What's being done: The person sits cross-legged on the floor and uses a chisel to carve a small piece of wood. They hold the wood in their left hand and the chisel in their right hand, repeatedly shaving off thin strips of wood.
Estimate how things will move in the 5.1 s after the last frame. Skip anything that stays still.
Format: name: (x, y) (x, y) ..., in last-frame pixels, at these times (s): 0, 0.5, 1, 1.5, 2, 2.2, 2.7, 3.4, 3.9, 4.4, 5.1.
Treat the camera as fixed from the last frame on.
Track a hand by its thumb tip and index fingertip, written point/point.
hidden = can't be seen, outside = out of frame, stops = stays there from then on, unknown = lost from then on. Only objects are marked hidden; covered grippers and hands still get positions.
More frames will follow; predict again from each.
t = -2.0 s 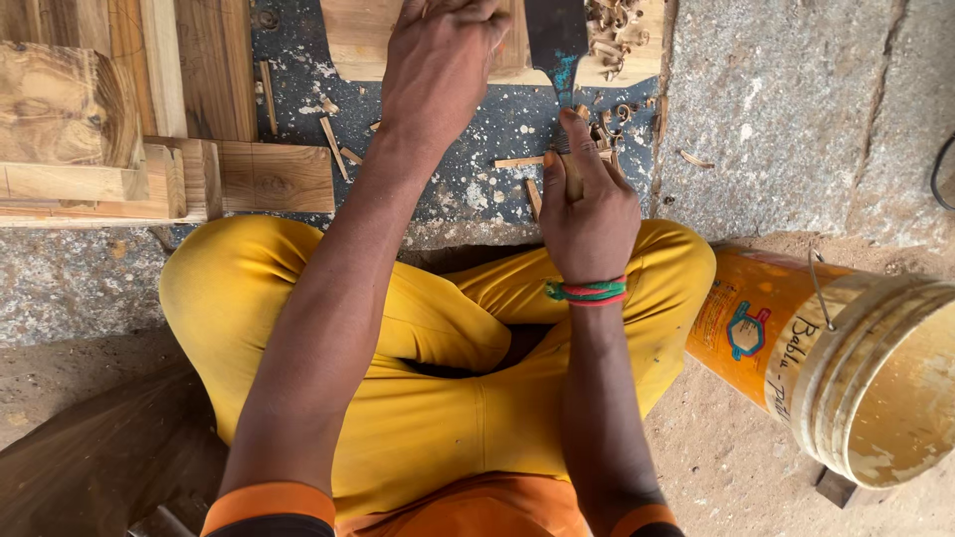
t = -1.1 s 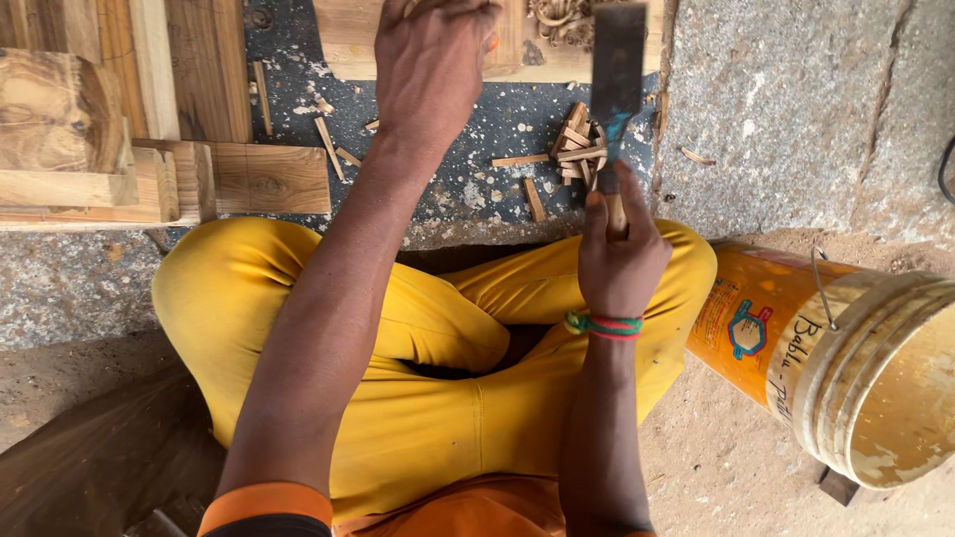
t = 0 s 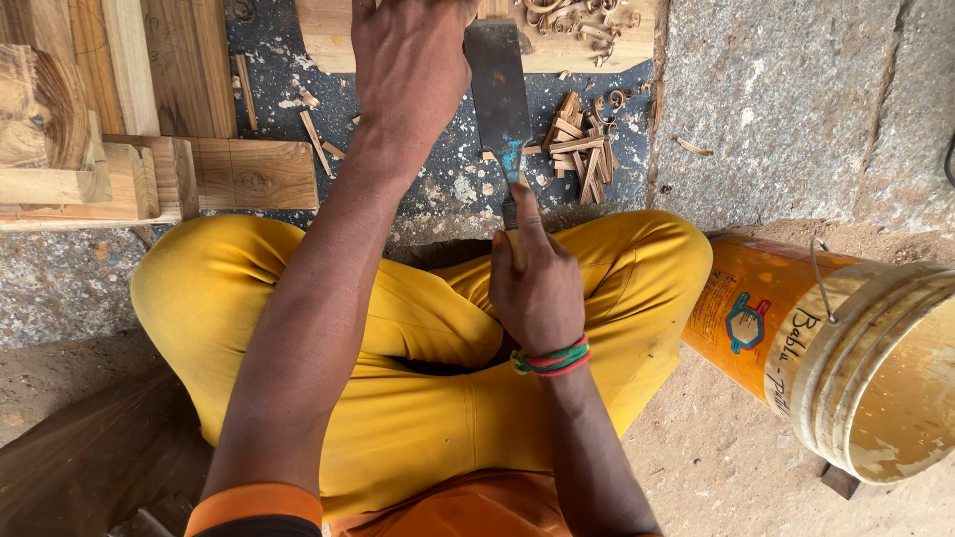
wide chisel with wooden handle: (510, 158) (496, 119) (490, 71) (549, 155) (534, 152) (531, 155) (530, 155) (689, 155) (686, 145) (678, 146) (635, 184)
thin wooden strip: hidden hidden hidden hidden hidden (452, 26) (452, 71) (532, 149) hidden hidden hidden
thin wooden strip: hidden hidden hidden hidden hidden hidden hidden hidden (565, 108) (582, 112) (471, 13)
left hand: (442, 26)/outside (472, 65)/(470, 51) (456, 28)/(464, 19) (465, 0)/outside (462, 12)/(460, 3) (455, 9)/outside (459, 69)/(455, 13) (521, 159)/(522, 158) (535, 133)/(570, 110) (563, 110)/(578, 96) outside
right hand: (499, 235)/(520, 180) (478, 196)/(499, 131) (480, 150)/(504, 94) (529, 223)/(552, 185) (518, 215)/(541, 181) (516, 221)/(537, 186) (514, 215)/(536, 180) (662, 221)/(701, 182) (658, 210)/(693, 174) (652, 213)/(685, 179) (599, 223)/(610, 197)

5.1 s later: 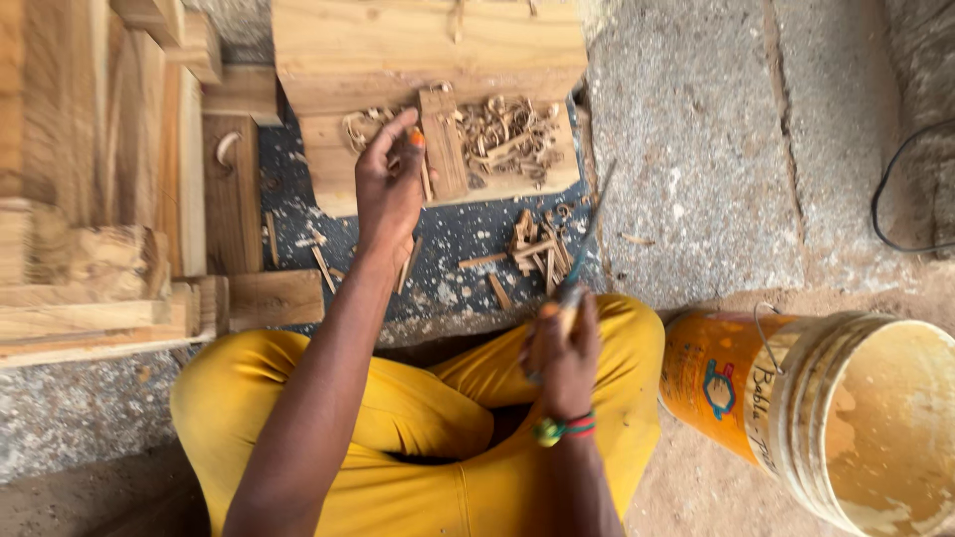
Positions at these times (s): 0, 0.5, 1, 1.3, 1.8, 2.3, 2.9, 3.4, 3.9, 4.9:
wide chisel with wooden handle: (576, 272) (518, 272) (518, 267) (515, 269) (513, 269) (503, 270) (483, 271) stops
thin wooden strip: (424, 169) (425, 142) (434, 140) (453, 144) (433, 144) (428, 138) (436, 139) (409, 142) (413, 134) (435, 142)
left hand: (424, 145)/(416, 117) (407, 146)/(404, 125) (438, 165)/(438, 154) (448, 175)/(450, 164) (434, 177)/(439, 168) (414, 171)/(430, 146) (421, 176)/(443, 152) (378, 122)/(398, 119) (414, 138)/(398, 112) (437, 179)/(438, 150)
right hand: (551, 308)/(560, 285) (510, 329)/(525, 295) (510, 321)/(524, 289) (508, 320)/(521, 290) (506, 321)/(521, 288) (496, 326)/(515, 291) (479, 329)/(502, 289) stops

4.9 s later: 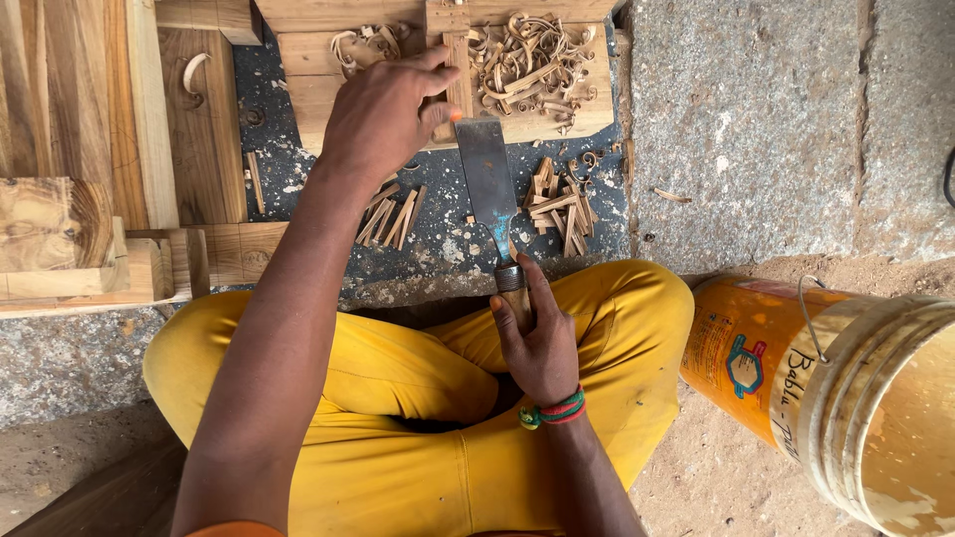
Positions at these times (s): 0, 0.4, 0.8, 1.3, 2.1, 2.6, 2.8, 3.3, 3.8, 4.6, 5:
wide chisel with wooden handle: (501, 233) (499, 232) (500, 230) (471, 232) (471, 229) (469, 235) (471, 231) (473, 229) (468, 227) (463, 155) (491, 176)
left hand: (451, 117)/(454, 80) (427, 102)/(453, 78) (409, 108)/(452, 74) (425, 115)/(452, 72) (430, 114)/(456, 72) (432, 117)/(455, 75) (430, 116)/(454, 75) (432, 114)/(454, 74) (432, 113)/(455, 69) (463, 109)/(464, 86) (397, 96)/(402, 78)
right hand: (495, 298)/(523, 254) (493, 298)/(519, 253) (494, 296)/(518, 249) (468, 301)/(492, 256) (467, 301)/(491, 255) (465, 304)/(487, 255) (469, 302)/(492, 255) (468, 304)/(490, 255) (464, 299)/(483, 244) (449, 219)/(474, 161) (479, 244)/(504, 201)

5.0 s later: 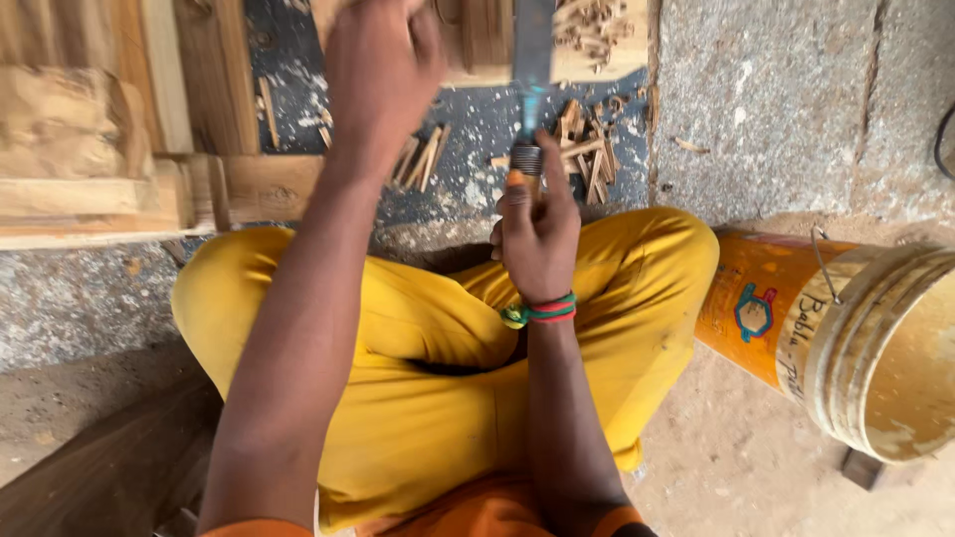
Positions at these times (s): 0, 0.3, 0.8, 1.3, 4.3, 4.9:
wide chisel with wooden handle: (530, 109) (554, 150) (543, 151) stops
left hand: (432, 20)/(438, 1) (489, 50)/(499, 24) (486, 62)/(516, 21) (495, 57)/(539, 2) unknown
right hand: (515, 180)/(539, 138) (544, 210)/(570, 173) (538, 210)/(560, 180) stops

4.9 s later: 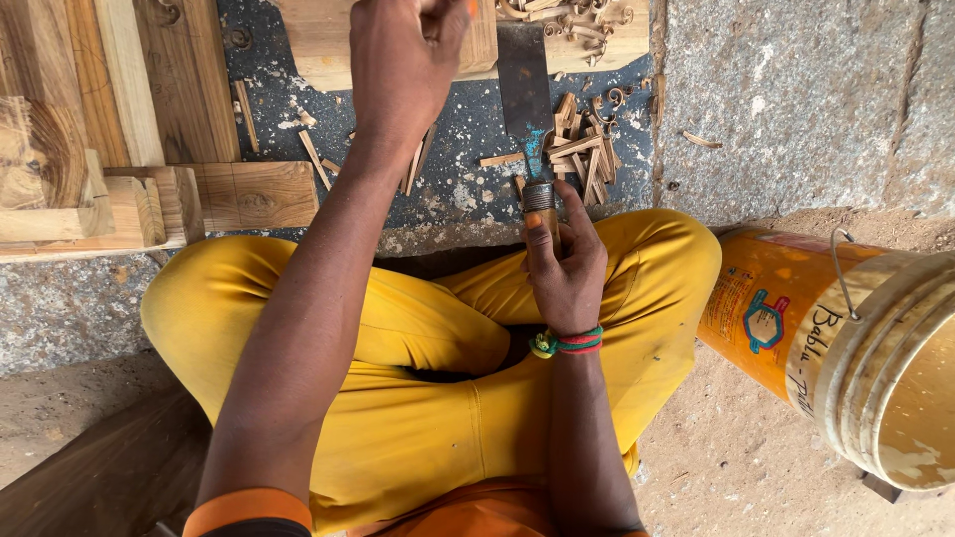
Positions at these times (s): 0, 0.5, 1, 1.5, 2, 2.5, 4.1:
wide chisel with wooden handle: (534, 148) (535, 150) (539, 147) (544, 146) (534, 151) (507, 176) (503, 169)
left hand: (463, 6)/(450, 1) (429, 40)/outside (476, 28)/outside (462, 35)/outside (439, 26)/outside unknown
right hand: (533, 217)/(552, 184) (534, 218)/(554, 185) (539, 216)/(556, 184) (544, 218)/(564, 184) (526, 233)/(557, 189) (495, 251)/(526, 200) (501, 233)/(517, 198)

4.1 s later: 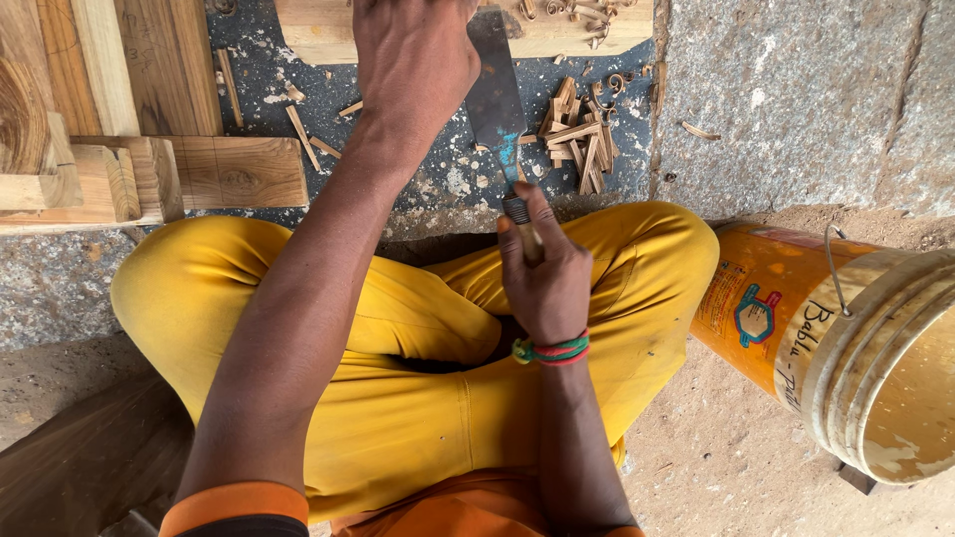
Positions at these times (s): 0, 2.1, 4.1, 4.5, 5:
wide chisel with wooden handle: (507, 155) (467, 92) (557, 101) (568, 110) (537, 150)
right hand: (503, 222)/(520, 186) (463, 121)/(484, 75) (543, 172)/(568, 136) (555, 184)/(580, 147) (525, 225)/(552, 182)

